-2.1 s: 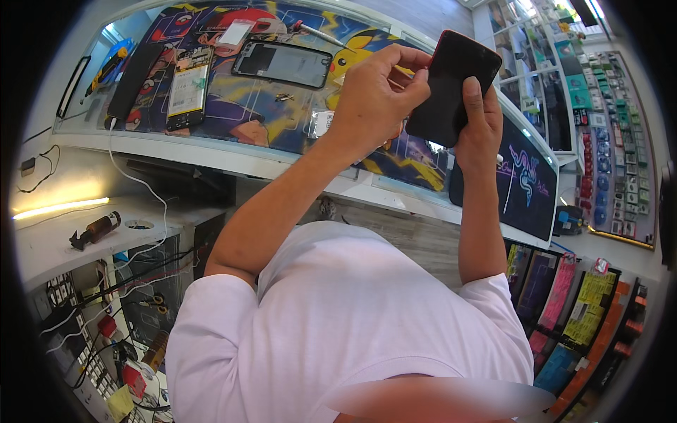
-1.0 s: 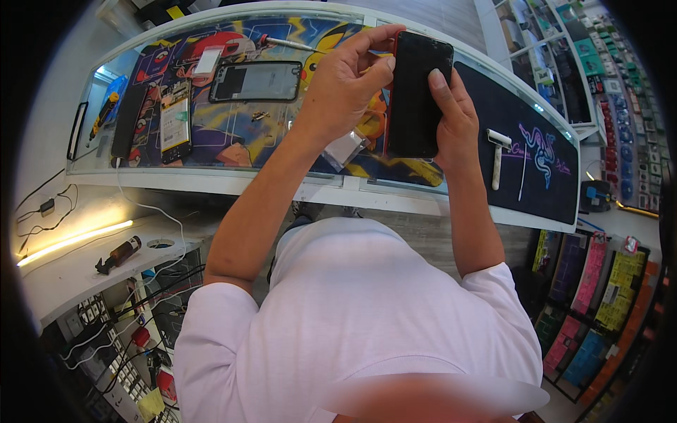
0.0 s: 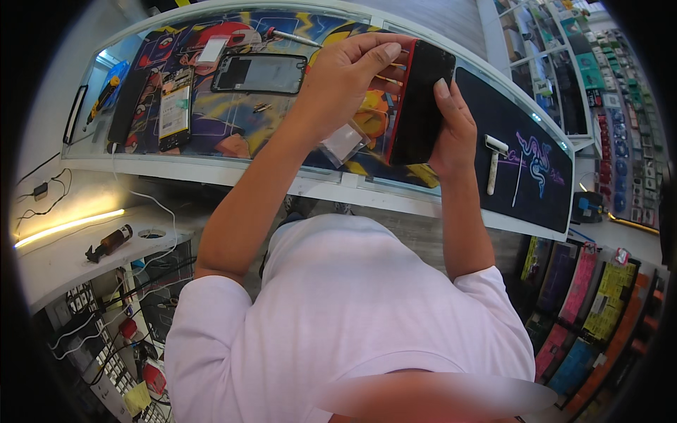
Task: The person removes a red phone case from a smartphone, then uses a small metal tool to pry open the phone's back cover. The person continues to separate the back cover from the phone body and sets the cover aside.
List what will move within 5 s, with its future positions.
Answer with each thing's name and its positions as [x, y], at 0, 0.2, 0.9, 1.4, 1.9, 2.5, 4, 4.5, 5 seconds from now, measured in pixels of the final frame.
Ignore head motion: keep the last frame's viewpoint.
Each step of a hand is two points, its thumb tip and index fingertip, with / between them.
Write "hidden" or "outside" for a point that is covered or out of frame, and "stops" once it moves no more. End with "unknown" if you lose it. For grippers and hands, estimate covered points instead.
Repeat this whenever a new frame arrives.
red-edged smartphone with black screen: [421, 103] [422, 106] [429, 102] [435, 101] [427, 107] [428, 111] [461, 114] [460, 111] [460, 105]
left hand: [398, 48]/[411, 47] [403, 62]/[409, 56] [400, 65]/[402, 67] [415, 65]/[406, 67] [408, 71]/[406, 75] [397, 65]/[395, 75] [438, 101]/[443, 92] [437, 102]/[443, 90] [432, 94]/[428, 73]
right hand: [442, 82]/[421, 64] [447, 87]/[423, 65] [447, 86]/[433, 70] [446, 87]/[442, 74] [442, 85]/[430, 77] [439, 87]/[427, 82] [482, 100]/[471, 87] [482, 97]/[471, 83] [476, 93]/[471, 84]

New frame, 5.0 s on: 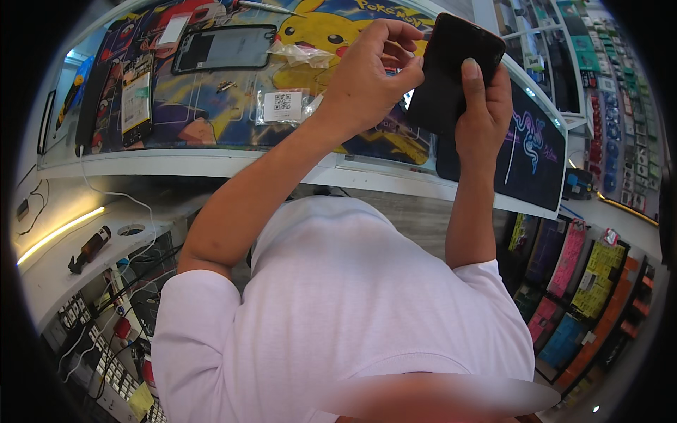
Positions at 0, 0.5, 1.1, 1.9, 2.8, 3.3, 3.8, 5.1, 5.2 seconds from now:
red-edged smartphone with black screen: [454, 75] [462, 52] [458, 38] [467, 31] [449, 18] [457, 26] [455, 46] [411, 75] [413, 74]
left hand: [421, 62]/[417, 39] [423, 46]/[418, 30] [415, 32]/[409, 17] [412, 25]/[413, 3] [388, 10]/outside [388, 18]/outside [403, 27]/[405, 11] [386, 29]/[398, 13] [388, 26]/[401, 12]
right hand: [473, 63]/[466, 52] [472, 44]/[473, 27] [474, 21]/[480, 4] [494, 15]/outside [473, 9]/outside [475, 35]/[486, 13] [484, 52]/[484, 26] [430, 55]/[414, 37] [434, 53]/[415, 36]

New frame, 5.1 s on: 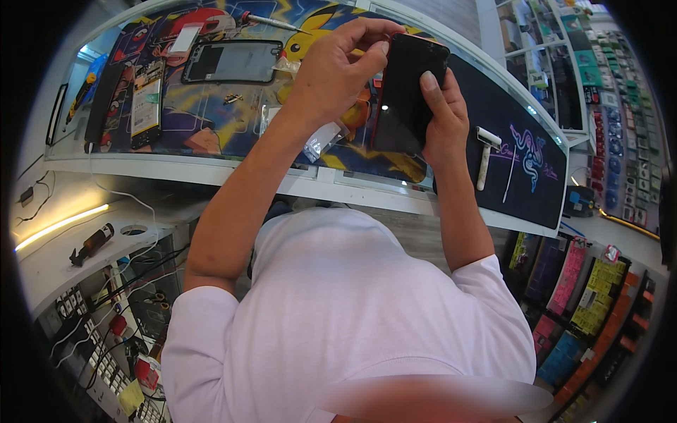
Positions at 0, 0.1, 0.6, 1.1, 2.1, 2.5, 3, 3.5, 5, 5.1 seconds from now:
red-edged smartphone with black screen: [410, 94] [412, 93] [417, 91] [414, 94] [411, 95] [408, 100] [427, 86] [448, 84] [436, 106] [435, 104]
left hand: [387, 49]/[399, 33] [389, 47]/[402, 31] [396, 80]/[402, 44] [392, 57]/[400, 40] [386, 51]/[398, 38] [380, 49]/[394, 48] [377, 70]/[391, 56] [399, 97]/[404, 73] [412, 80]/[429, 62] [412, 78]/[428, 62]
right hand: [429, 75]/[414, 57] [432, 73]/[415, 56] [443, 71]/[422, 52] [437, 74]/[418, 58] [424, 89]/[416, 66] [424, 91]/[416, 65] [451, 75]/[436, 56] [476, 80]/[462, 59] [446, 111]/[440, 81] [443, 111]/[440, 81]

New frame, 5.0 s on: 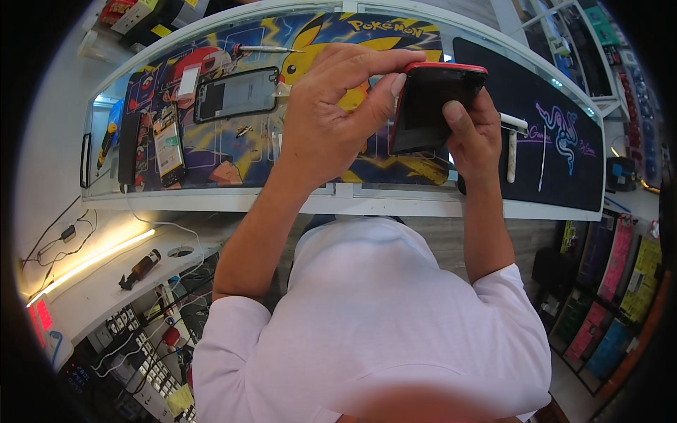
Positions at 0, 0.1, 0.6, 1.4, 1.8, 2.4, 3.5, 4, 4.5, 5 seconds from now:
red-edged smartphone with black screen: [435, 106] [434, 104] [426, 102] [417, 110] [410, 110] [400, 117] [402, 158] [399, 156] [463, 132] [452, 141]
left hand: [398, 85]/[412, 60] [397, 83]/[411, 60] [392, 78]/[404, 61] [355, 85]/[370, 73] [356, 86]/[361, 78] [357, 96]/[390, 74] [369, 139]/[388, 123] [371, 139]/[383, 125] [400, 120]/[414, 97] [426, 108]/[427, 59]
right hand: [449, 108]/[440, 74] [447, 108]/[439, 75] [436, 105]/[432, 74] [426, 111]/[427, 92] [416, 116]/[416, 91] [402, 140]/[409, 101] [427, 158]/[426, 135] [433, 156]/[431, 133] [459, 150]/[455, 111] [476, 121]/[436, 101]

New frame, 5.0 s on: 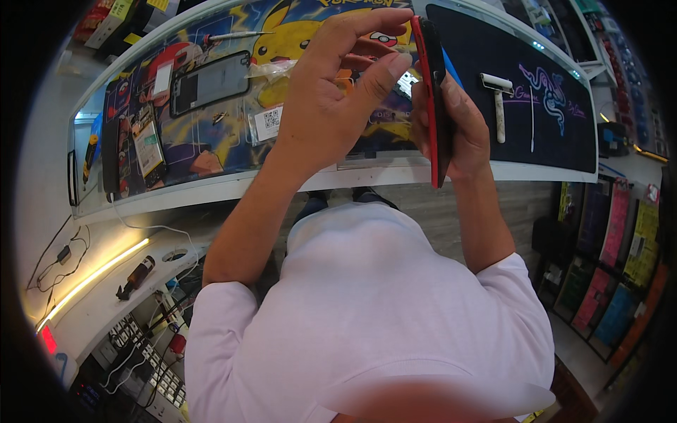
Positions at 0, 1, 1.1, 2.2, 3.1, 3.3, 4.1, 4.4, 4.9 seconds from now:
red-edged smartphone with black screen: [434, 97] [434, 80] [434, 80] [427, 66] [434, 25] [438, 8] hidden hidden hidden
left hand: [401, 62]/[397, 17] [406, 87]/[405, 51] [404, 87]/[404, 52] [389, 69]/[380, 51] [382, 34]/[373, 19] [378, 22]/[370, 9] outside outside unknown
right hand: [457, 74]/[413, 62] [445, 74]/[431, 53] [445, 75]/[434, 53] [438, 76]/[444, 46] [458, 38]/[467, 1] [467, 25]/outside unknown

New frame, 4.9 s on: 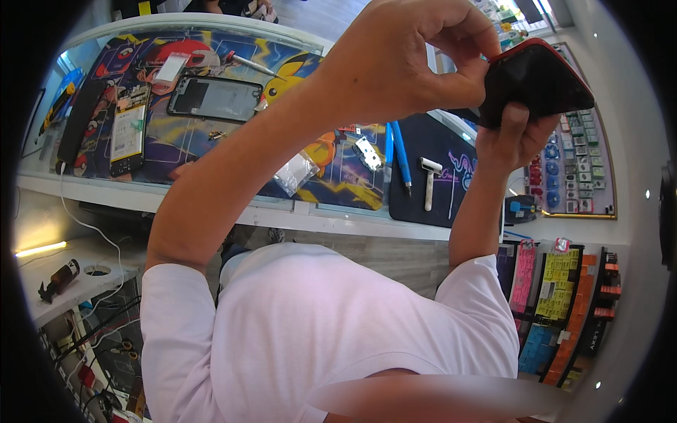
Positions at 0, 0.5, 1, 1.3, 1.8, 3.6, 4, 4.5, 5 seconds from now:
red-edged smartphone with black screen: [524, 86] [535, 71] [535, 65] [530, 65] [534, 60] [563, 85] [559, 55] [553, 47] [542, 38]
left hand: [479, 70]/[485, 45] [488, 51]/[504, 28] [481, 54]/[495, 34] [489, 59]/[488, 35] [486, 41]/[491, 13] [503, 51]/[512, 32] [499, 30]/[498, 5] [503, 28]/[502, 6] [507, 25]/[493, 4]
right hand: [512, 103]/[543, 75] [522, 90]/[546, 67] [529, 87]/[550, 61] [524, 86]/[544, 62] [528, 80]/[540, 62] [542, 98]/[572, 73] [538, 76]/[565, 48] [545, 70]/[561, 37] [543, 59]/[546, 28]

